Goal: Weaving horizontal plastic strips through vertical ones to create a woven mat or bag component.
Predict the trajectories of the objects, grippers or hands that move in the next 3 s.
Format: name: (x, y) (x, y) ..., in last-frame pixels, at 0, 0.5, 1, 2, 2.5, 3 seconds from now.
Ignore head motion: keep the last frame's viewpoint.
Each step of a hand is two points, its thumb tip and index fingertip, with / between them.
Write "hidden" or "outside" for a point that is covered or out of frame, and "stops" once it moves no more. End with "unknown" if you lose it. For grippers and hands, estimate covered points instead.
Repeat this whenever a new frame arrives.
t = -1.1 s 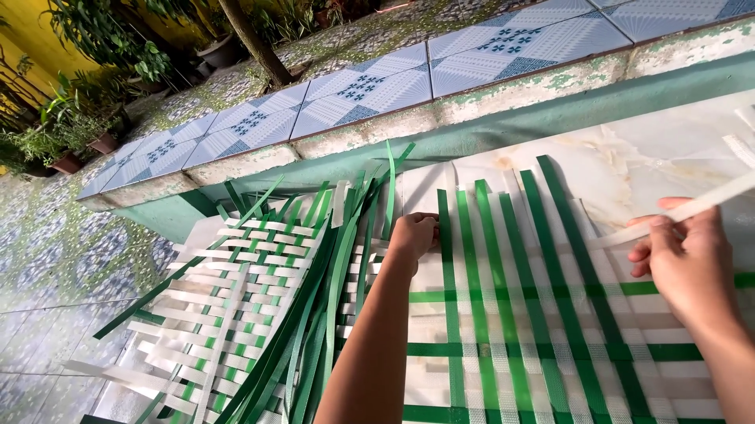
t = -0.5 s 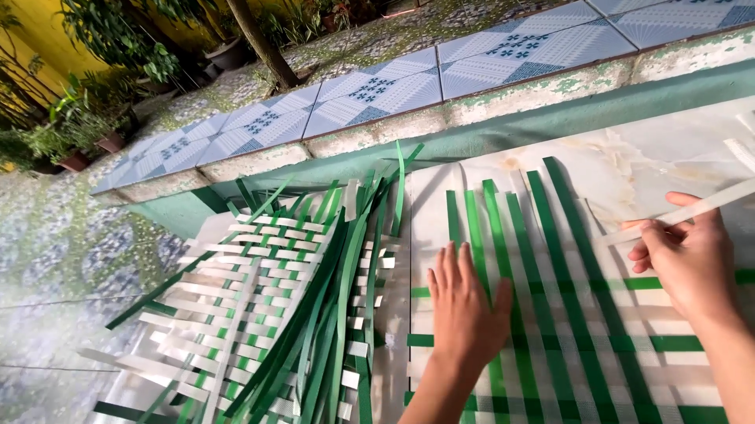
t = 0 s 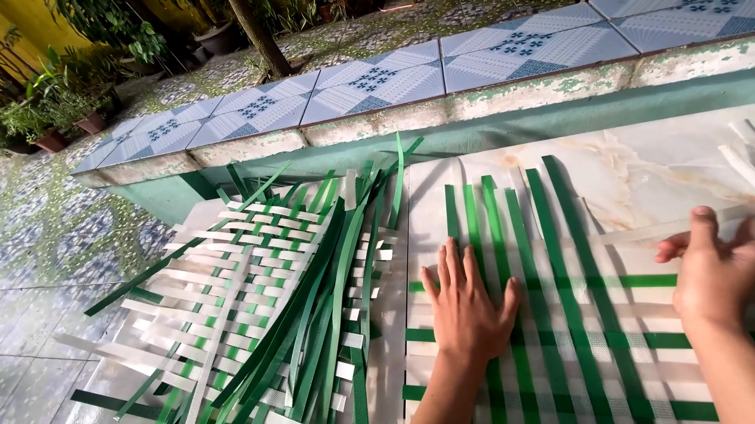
translucent white plastic strip: (613, 238) (611, 240) (593, 247) (595, 267) (573, 269) (577, 264)
left hand: (515, 279)/(467, 247) (511, 279)/(461, 248) (508, 280)/(457, 247) (501, 275)/(457, 258) (498, 277)/(456, 255) (498, 276)/(451, 249)
right hand: (700, 211)/(718, 213) (672, 217)/(720, 183) (589, 275)/(612, 233) (596, 285)/(621, 258) unknown

